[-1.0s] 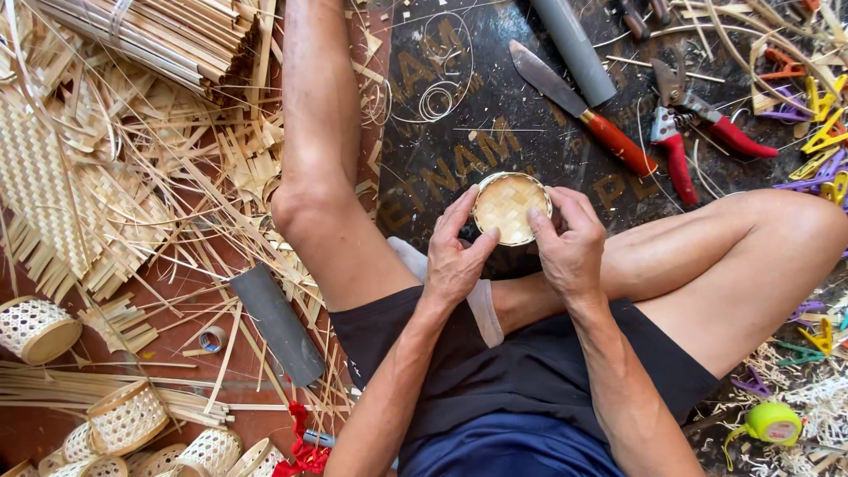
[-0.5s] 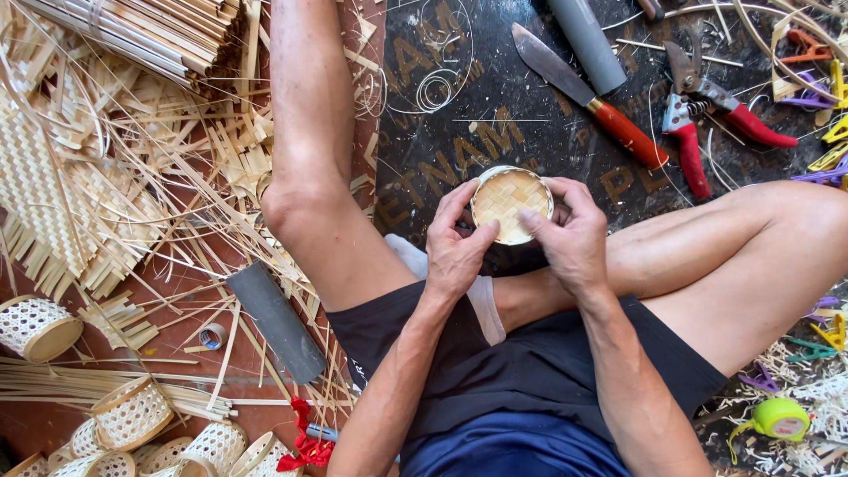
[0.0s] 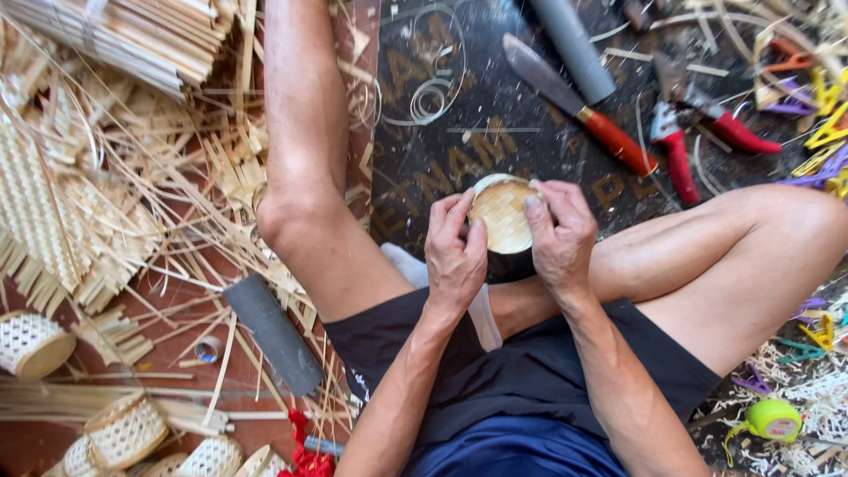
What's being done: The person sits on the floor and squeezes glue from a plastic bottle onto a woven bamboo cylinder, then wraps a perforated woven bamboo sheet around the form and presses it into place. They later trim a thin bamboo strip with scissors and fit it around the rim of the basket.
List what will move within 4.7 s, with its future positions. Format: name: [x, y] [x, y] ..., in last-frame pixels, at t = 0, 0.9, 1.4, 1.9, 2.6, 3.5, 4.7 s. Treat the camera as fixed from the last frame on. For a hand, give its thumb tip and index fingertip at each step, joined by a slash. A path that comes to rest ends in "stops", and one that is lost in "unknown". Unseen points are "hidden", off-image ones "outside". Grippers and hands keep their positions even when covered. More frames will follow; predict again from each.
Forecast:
thin curved bamboo strip: hidden hidden [529, 163] [460, 171] [443, 185] [383, 276] [381, 286]
dark metal pliers: [641, 12] [641, 12] [641, 12] [641, 12] [598, 109] [508, 295] [501, 309]
left hand: [476, 220]/[471, 191] [455, 217]/[449, 198] [520, 193]/[534, 160] [455, 180]/[463, 163] [468, 185]/[473, 169] [462, 285]/[456, 284] [454, 311]/[450, 306]
right hand: [528, 198]/[533, 182] [751, 3]/[744, 21] [511, 194]/[518, 180] [691, 98]/[710, 94] [621, 130]/[610, 113] [549, 311]/[547, 311] [544, 340]/[546, 333]

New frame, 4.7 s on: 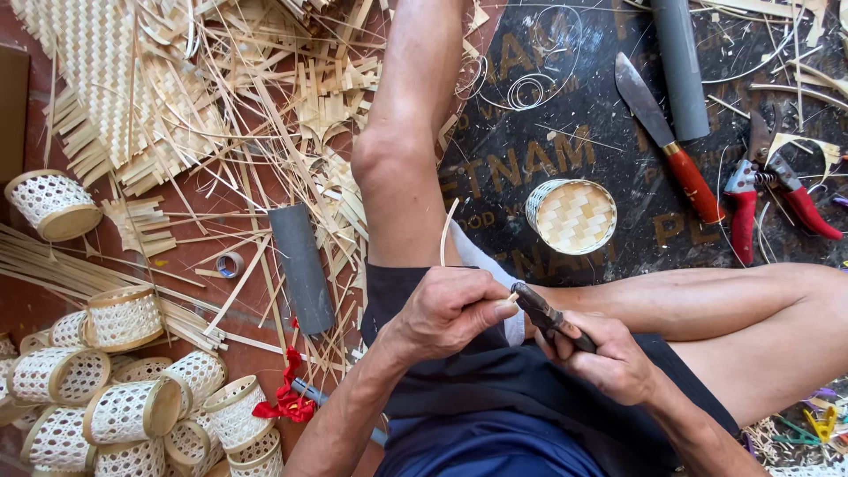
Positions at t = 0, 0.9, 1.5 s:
thin curved bamboo strip: [445, 262] [443, 264] [524, 315]
dark metal pliers: [550, 318] [547, 315] [642, 335]
left hand: [510, 306]/[506, 301] [516, 305]/[512, 292] [409, 247]/[444, 245]
right hand: [570, 361]/[575, 355] [564, 347]/[569, 342] [615, 345]/[623, 343]

